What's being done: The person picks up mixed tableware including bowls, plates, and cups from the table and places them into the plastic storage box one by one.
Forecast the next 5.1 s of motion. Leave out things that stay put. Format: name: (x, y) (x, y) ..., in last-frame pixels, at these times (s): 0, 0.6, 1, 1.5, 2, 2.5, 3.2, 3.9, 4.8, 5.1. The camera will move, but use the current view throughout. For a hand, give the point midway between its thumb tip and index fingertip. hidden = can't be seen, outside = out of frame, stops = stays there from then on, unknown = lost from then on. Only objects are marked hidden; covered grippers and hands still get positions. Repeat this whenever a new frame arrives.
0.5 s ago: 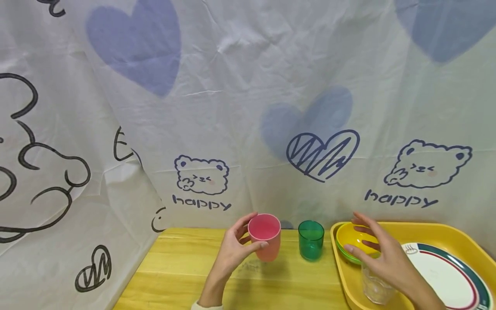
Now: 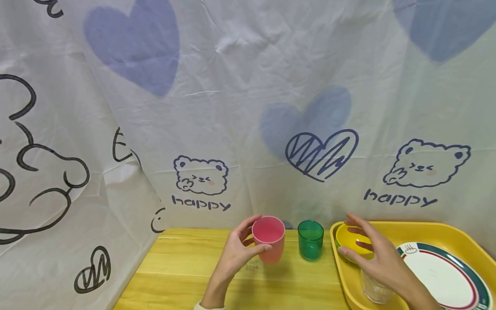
pink plastic mug: (269, 239) (273, 241) (276, 242) (280, 245) (287, 248) (292, 252) (301, 255) (311, 255) (394, 246) (396, 254)
left hand: (263, 226) (266, 227) (269, 229) (274, 231) (280, 234) (285, 238) (294, 243) (301, 243) (300, 229) (303, 229)
right hand: (336, 225) (332, 227) (326, 229) (322, 232) (314, 237) (310, 239) (303, 248) (307, 245) (381, 236) (382, 243)

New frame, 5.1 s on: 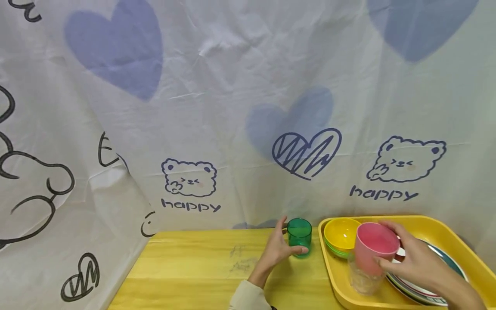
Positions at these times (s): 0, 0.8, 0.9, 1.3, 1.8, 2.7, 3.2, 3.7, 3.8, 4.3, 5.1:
pink plastic mug: (376, 247) (368, 258) (368, 259) (355, 256) stops
green translucent cup: (299, 237) (289, 234) (285, 233) (266, 232) (250, 231) (255, 238) (265, 241) (274, 243) (275, 243) (279, 245) (285, 248)
left hand: (292, 227) (284, 223) (281, 222) (264, 220) (253, 219) (261, 224) (269, 226) (274, 229) (274, 229) (279, 232) (285, 236)
right hand: (365, 237) (361, 245) (362, 244) (363, 235) (361, 218) (341, 221) (337, 222) (328, 225) (326, 226) (320, 229) (310, 234)

